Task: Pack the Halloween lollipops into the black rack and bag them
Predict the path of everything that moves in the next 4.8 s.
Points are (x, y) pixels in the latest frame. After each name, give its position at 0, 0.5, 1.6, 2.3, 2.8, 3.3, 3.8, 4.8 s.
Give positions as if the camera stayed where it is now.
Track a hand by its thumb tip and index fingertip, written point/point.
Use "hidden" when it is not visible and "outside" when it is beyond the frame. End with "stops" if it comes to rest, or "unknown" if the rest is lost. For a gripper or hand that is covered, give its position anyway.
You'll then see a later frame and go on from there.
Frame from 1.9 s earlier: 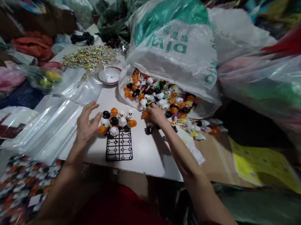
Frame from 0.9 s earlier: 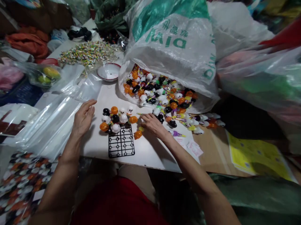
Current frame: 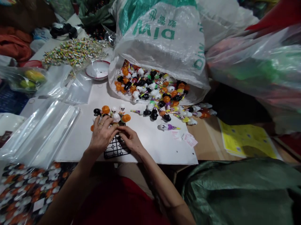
black plastic rack: (117, 141) (116, 140) (113, 138) (112, 135) (108, 135) (107, 134) (106, 134) (120, 135)
black lollipop: (147, 112) (143, 115) (115, 127) (117, 120) hidden hidden hidden hidden
black lollipop: (154, 115) (154, 115) (154, 115) (146, 122) (115, 120) hidden hidden hidden
white lollipop with green stem: hidden hidden hidden hidden (152, 107) (151, 106) (125, 120) hidden
left hand: (117, 129)/(119, 125) (117, 125)/(118, 124) (113, 124)/(116, 120) (118, 121)/(118, 115) (121, 126)/(122, 119) (115, 120)/(115, 117) (112, 119)/(113, 117) (130, 118)/(134, 111)
right hand: (121, 134)/(117, 130) (136, 124)/(135, 125) (117, 130)/(115, 126) (145, 114)/(145, 111) (119, 127)/(117, 123) (156, 102)/(152, 101) (116, 125)/(116, 127) (147, 102)/(143, 100)

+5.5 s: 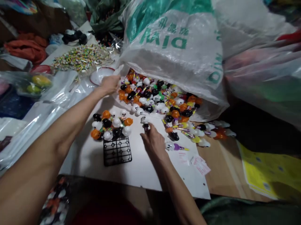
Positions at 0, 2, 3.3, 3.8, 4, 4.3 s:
black plastic rack: (117, 148) (115, 145) (127, 147) stops
white lollipop: (145, 120) (118, 139) (136, 136) stops
orange pumpkin lollipop: hidden (109, 139) (127, 134) stops
black lollipop: hidden hidden (115, 106) (100, 140) (111, 144) (113, 146)
white lollipop: hidden hidden (164, 151) (144, 143) (144, 145) (145, 136)
left hand: (116, 86)/(116, 83) (111, 143)/(109, 145) (111, 102)/(109, 101) (111, 141)/(110, 139) (116, 146)/(115, 143) (115, 147)/(115, 147)
right hand: (145, 133)/(147, 124) (120, 145)/(118, 142) (148, 151)/(148, 154) (139, 149)/(138, 147) (139, 149)/(139, 148) (161, 124)/(157, 122)

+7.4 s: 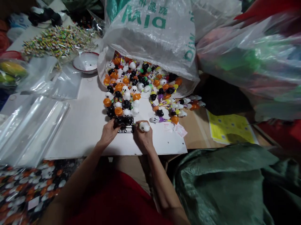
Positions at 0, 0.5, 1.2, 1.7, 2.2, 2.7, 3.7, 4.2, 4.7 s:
white skull lollipop: (144, 127) (136, 125) (136, 121) stops
orange pumpkin lollipop: hidden hidden (100, 90) (88, 121) (109, 119) (109, 120) (110, 117) stops
black lollipop with purple stem: hidden hidden hidden (182, 82) (136, 132) (118, 132) (119, 126) stops
black lollipop with orange stem: (159, 113) (159, 113) (159, 113) (159, 113) (159, 113) (159, 113) (152, 106) (157, 104) (131, 132)
left hand: (120, 124)/(119, 122) (111, 69)/(114, 68) (91, 85)/(90, 85) (101, 122)/(101, 120) (112, 123)/(111, 123) (112, 123)/(111, 122) (117, 72)/(119, 74) (117, 83)/(116, 82) (97, 84)/(93, 85)
right hand: (135, 125)/(135, 123) (137, 126)/(133, 125) (164, 95)/(163, 93) (167, 95)/(169, 92) (124, 133)/(128, 131) (119, 133)/(117, 129) (148, 117)/(145, 116) (148, 118)/(152, 112) (128, 130)/(126, 129)

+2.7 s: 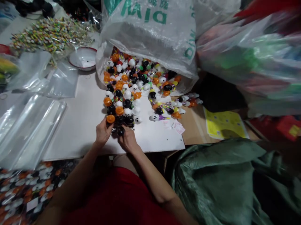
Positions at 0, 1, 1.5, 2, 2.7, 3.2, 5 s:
black plastic rack: (123, 121) (124, 115) (124, 115) (124, 115) (124, 115) (124, 115) (116, 130)
black lollipop with orange stem: (159, 111) (153, 103) (159, 101) (133, 130) (126, 132) stops
white lollipop with orange stem: hidden hidden hidden (83, 72) (109, 125) (109, 127) (98, 143)
white ghost lollipop with purple stem: (154, 117) (154, 117) (154, 117) (154, 117) (157, 119) (144, 131) (129, 138)
left hand: (113, 121)/(111, 121) (117, 69)/(119, 70) (117, 80)/(116, 79) (97, 82)/(93, 83) (112, 126)/(110, 127) (112, 128)/(110, 127) outside
right hand: (120, 132)/(118, 128) (149, 114)/(146, 114) (150, 116)/(154, 110) (130, 128)/(127, 127) (171, 120)/(166, 117) (133, 128)/(134, 128) (121, 139)/(124, 135)

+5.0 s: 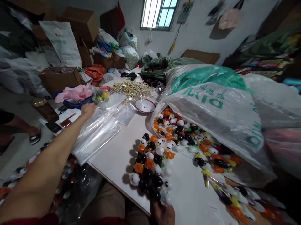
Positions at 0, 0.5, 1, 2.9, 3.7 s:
black plastic rack: (150, 176) (148, 175) (148, 175) (148, 175) (147, 195)
black lollipop: (158, 159) (158, 159) (158, 159) (158, 159) (152, 181)
white lollipop with green stem: (168, 163) (168, 163) (168, 163) (168, 163) (162, 184)
white lollipop: (158, 169) (158, 169) (158, 169) (158, 169) (151, 195)
orange pumpkin lollipop: (150, 164) (150, 164) (150, 164) (150, 164) (148, 186)
black lollipop: (141, 159) (141, 159) (141, 159) (141, 159) (138, 178)
white lollipop: (167, 173) (167, 173) (167, 173) (167, 173) (161, 200)
black lollipop: (157, 181) (157, 181) (157, 181) (157, 181) (147, 212)
black lollipop: (147, 174) (147, 174) (147, 174) (147, 174) (137, 203)
white skull lollipop: (167, 184) (167, 184) (167, 184) (167, 184) (160, 217)
orange pumpkin lollipop: (139, 167) (139, 167) (139, 167) (139, 167) (136, 191)
black lollipop with purple stem: (144, 186) (144, 186) (144, 186) (144, 186) (144, 215)
black lollipop with orange stem: (155, 194) (155, 194) (155, 194) (155, 194) outside
white lollipop with orange stem: (135, 179) (135, 179) (135, 179) (135, 179) (131, 205)
white ghost lollipop with purple stem: (166, 198) (168, 199) (168, 199) (168, 199) outside
clear plastic bag: (96, 128) (139, 89) (215, 151) (164, 126) (153, 151)
left hand: (96, 106)/(95, 109) (146, 75)/(143, 82) (210, 142)/(201, 143) (146, 122)/(145, 126) (139, 153)/(137, 152)
right hand: (152, 192)/(153, 189) (215, 187)/(212, 178) (228, 169)/(207, 178) unknown

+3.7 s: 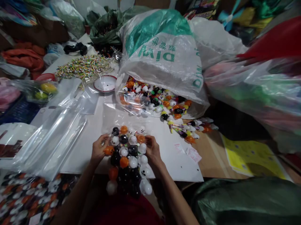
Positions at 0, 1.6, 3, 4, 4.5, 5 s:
black plastic rack: (127, 167) (128, 190) (123, 185) (121, 187) (121, 188) (124, 185)
black lollipop: (133, 151) (135, 170) (130, 166) (129, 168) hidden hidden
white lollipop with green stem: (142, 148) (146, 170) hidden hidden hidden hidden
white lollipop: (133, 162) (135, 185) (130, 182) hidden hidden hidden
orange pumpkin lollipop: (124, 162) (126, 189) (120, 182) (119, 185) hidden hidden
white lollipop: (143, 160) (146, 185) hidden hidden hidden hidden
black lollipop: (135, 175) (136, 203) (130, 201) hidden hidden hidden
black lollipop: (125, 174) (125, 205) (119, 198) hidden hidden hidden
white skull lollipop: (145, 171) (148, 200) hidden hidden hidden (143, 194)
orange pumpkin lollipop: (113, 173) (112, 200) (108, 195) (107, 199) (106, 202) (108, 197)
black lollipop with purple stem: (123, 188) (123, 222) (118, 216) (119, 220) (117, 224) (120, 219)
black lollipop with orange stem: (135, 189) (136, 223) (131, 217) (132, 221) (131, 223) (132, 220)
white lollipop with orange stem: (111, 187) (109, 218) (106, 213) (106, 217) (105, 220) (107, 215)
white ghost lollipop with purple stem: (146, 187) (149, 218) (143, 217) (143, 220) (144, 217) (145, 214)
clear plastic bag: (124, 128) (127, 162) (121, 162) (119, 164) (116, 166) (121, 163)
small pink paper label: hidden hidden (142, 183) (127, 178) (120, 176) (122, 172)
left hand: (110, 138)/(110, 136) (111, 157)/(111, 156) (109, 163)/(108, 165) (112, 175)/(113, 167) (111, 177)/(112, 179) (100, 183)/(102, 181)
right hand: (143, 142)/(144, 139) (142, 161)/(142, 166) (153, 193)/(146, 187) (133, 185)/(134, 177) (130, 183)/(120, 176) (149, 173)/(144, 161)

